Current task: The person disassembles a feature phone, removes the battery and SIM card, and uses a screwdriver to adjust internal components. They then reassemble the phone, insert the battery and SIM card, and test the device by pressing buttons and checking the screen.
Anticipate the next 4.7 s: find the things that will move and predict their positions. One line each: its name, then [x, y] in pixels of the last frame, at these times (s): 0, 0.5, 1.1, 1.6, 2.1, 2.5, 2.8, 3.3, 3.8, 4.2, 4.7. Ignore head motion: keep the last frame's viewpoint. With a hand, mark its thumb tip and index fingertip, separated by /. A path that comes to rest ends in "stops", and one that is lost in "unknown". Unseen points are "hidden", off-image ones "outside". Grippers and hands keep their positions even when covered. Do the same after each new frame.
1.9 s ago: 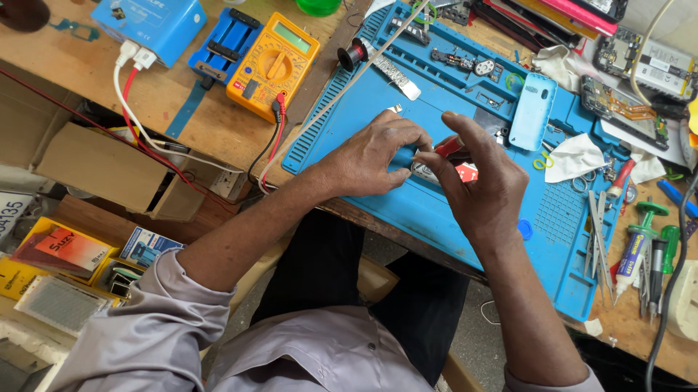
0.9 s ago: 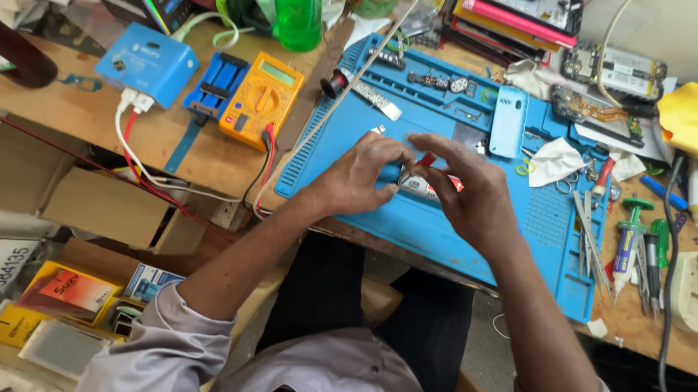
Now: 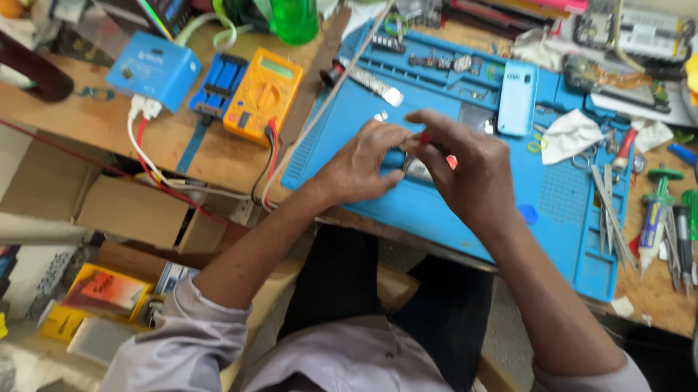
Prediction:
red-handled screwdriver: [422, 142] [406, 153] [541, 105] [551, 104] [551, 126] [562, 124] [551, 129] [547, 131] [540, 131] [540, 129] [533, 131]
left hand: [401, 174]/[414, 139] [386, 179]/[396, 149] [386, 178]/[395, 154] [391, 180]/[394, 155] [473, 155]/[479, 143] [479, 152]/[483, 149] [471, 144]/[475, 141] [459, 159]/[462, 143] [449, 187]/[457, 158] stops
right hand: [403, 154]/[401, 126] [406, 160]/[409, 123] [529, 100]/[574, 55] [541, 105]/[601, 63] [539, 120]/[597, 79] [542, 120]/[603, 82] [532, 126]/[593, 84] [528, 125]/[585, 88] [523, 125]/[576, 93] [521, 123]/[572, 89] [512, 127]/[568, 89]

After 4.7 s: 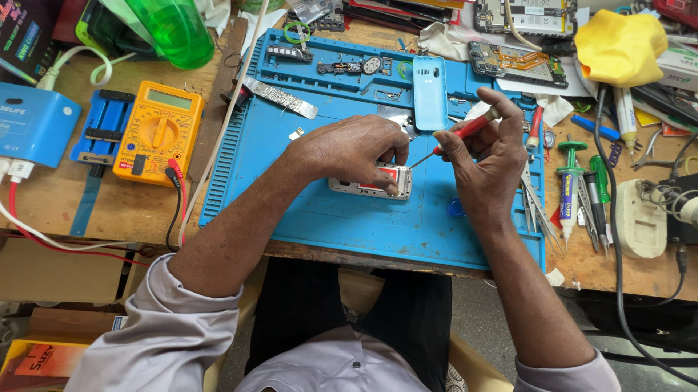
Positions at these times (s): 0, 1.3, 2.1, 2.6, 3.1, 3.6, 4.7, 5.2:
red-handled screwdriver: [458, 135] [429, 146] [445, 135] [437, 135] [435, 140] [437, 139] [474, 147] [459, 152]
left hand: [391, 197]/[394, 166] [392, 199]/[400, 169] [393, 192]/[399, 169] [393, 196]/[401, 171] [394, 191]/[403, 166] [399, 190]/[405, 166] [389, 198]/[405, 162] [396, 198]/[403, 177]
right hand: [439, 132]/[483, 91] [420, 158]/[425, 118] [432, 140]/[439, 108] [437, 137]/[440, 102] [430, 141]/[434, 100] [425, 144]/[434, 102] [461, 134]/[501, 107] [444, 150]/[473, 117]

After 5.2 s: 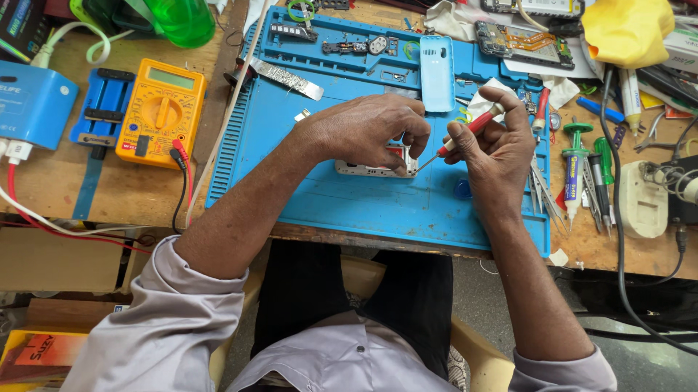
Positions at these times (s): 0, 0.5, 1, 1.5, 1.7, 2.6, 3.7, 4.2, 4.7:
red-handled screwdriver: [467, 131] [467, 134] [482, 139] [483, 136] [487, 134] [518, 136] [528, 145] [528, 144] [474, 165]
left hand: [402, 178]/[409, 157] [415, 183]/[410, 168] [399, 196]/[416, 158] [416, 178]/[416, 166] [418, 178]/[419, 165] [437, 152]/[437, 143] [448, 132]/[439, 143] [454, 127]/[448, 139] [393, 187]/[416, 152]
right hand: [452, 128]/[482, 94] [452, 128]/[482, 95] [465, 129]/[505, 97] [468, 130]/[513, 101] [473, 128]/[520, 99] [502, 140]/[565, 124] [509, 147]/[577, 141] [509, 136]/[570, 141] [454, 161]/[501, 138]

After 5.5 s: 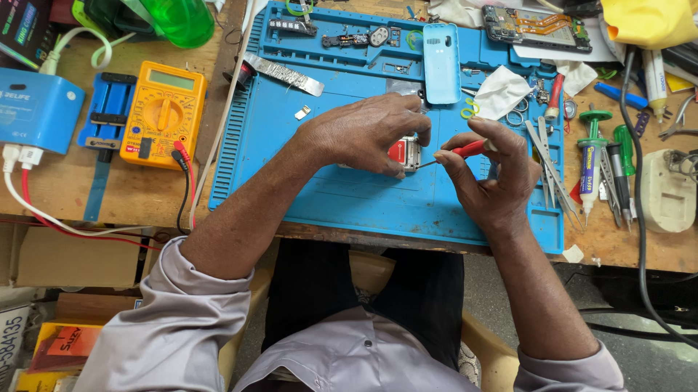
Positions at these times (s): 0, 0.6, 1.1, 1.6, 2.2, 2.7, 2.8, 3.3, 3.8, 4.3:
red-handled screwdriver: [460, 151] [444, 146] [449, 148] [456, 140] [448, 141] [440, 135] [440, 129] [490, 137] [545, 146] [545, 146]
light blue feature phone: [387, 155] [388, 153] [391, 150] [395, 146] [395, 149] [395, 144] [398, 148] [388, 135] [418, 52] [431, 43]
left hand: [396, 180]/[419, 146] [401, 180]/[436, 134] [399, 176]/[419, 141] [399, 174]/[419, 142] [402, 172]/[418, 141] [402, 167]/[420, 136] [408, 164]/[425, 133] [422, 111]/[421, 129] [401, 43]/[413, 24] [413, 44]/[427, 16]
right hand: [437, 155]/[476, 121] [437, 154]/[447, 117] [436, 146]/[447, 119] [443, 147]/[453, 112] [439, 147]/[445, 113] [427, 150]/[437, 112] [437, 136]/[462, 97] [460, 123]/[456, 97] [441, 71]/[433, 59] [445, 79]/[433, 63]

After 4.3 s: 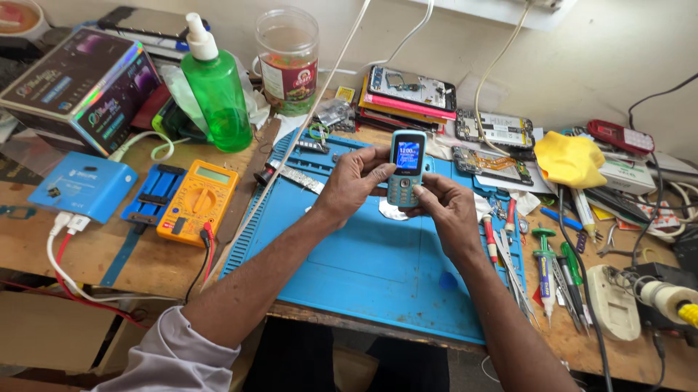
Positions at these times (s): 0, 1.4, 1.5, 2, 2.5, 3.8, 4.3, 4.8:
left hand: [393, 169]/[403, 153] [397, 187]/[403, 150] [397, 187]/[403, 150] [396, 185]/[403, 148] [398, 186]/[405, 149] [394, 195]/[403, 143] stops

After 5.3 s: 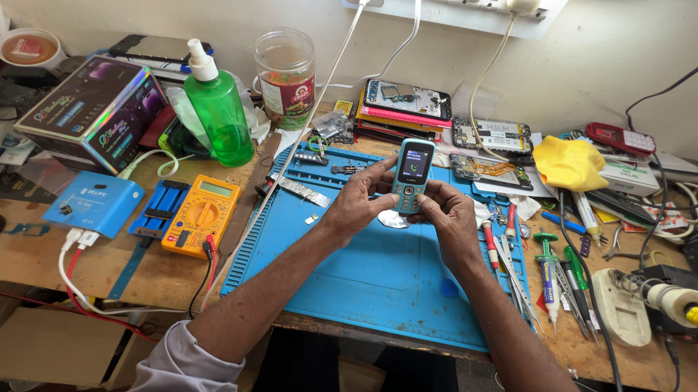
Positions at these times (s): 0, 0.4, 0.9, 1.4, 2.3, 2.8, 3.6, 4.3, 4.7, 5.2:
light blue feature phone: [411, 176] [410, 180] [409, 181] [392, 166] [354, 168] [355, 168] [361, 175] [372, 185] [393, 198] [406, 204]
light blue phone back cover: hidden hidden hidden [419, 188] [396, 193] [408, 187] [381, 172] [383, 183] [398, 198] [405, 203]
left hand: [398, 201]/[402, 154] [395, 177]/[405, 161] [393, 179]/[403, 162] [375, 166]/[385, 157] [332, 149]/[368, 147] [333, 149]/[369, 147] [341, 151]/[379, 145] [374, 164]/[398, 160] [394, 181]/[405, 183] [389, 201]/[393, 187]
right hand: [420, 197]/[411, 188] [416, 198]/[409, 189] [419, 198]/[410, 190] [445, 185]/[439, 174] [420, 194]/[420, 170] [430, 211]/[425, 195] [388, 200]/[398, 165] [391, 182]/[407, 155] [420, 180]/[421, 176] [431, 199]/[431, 199]

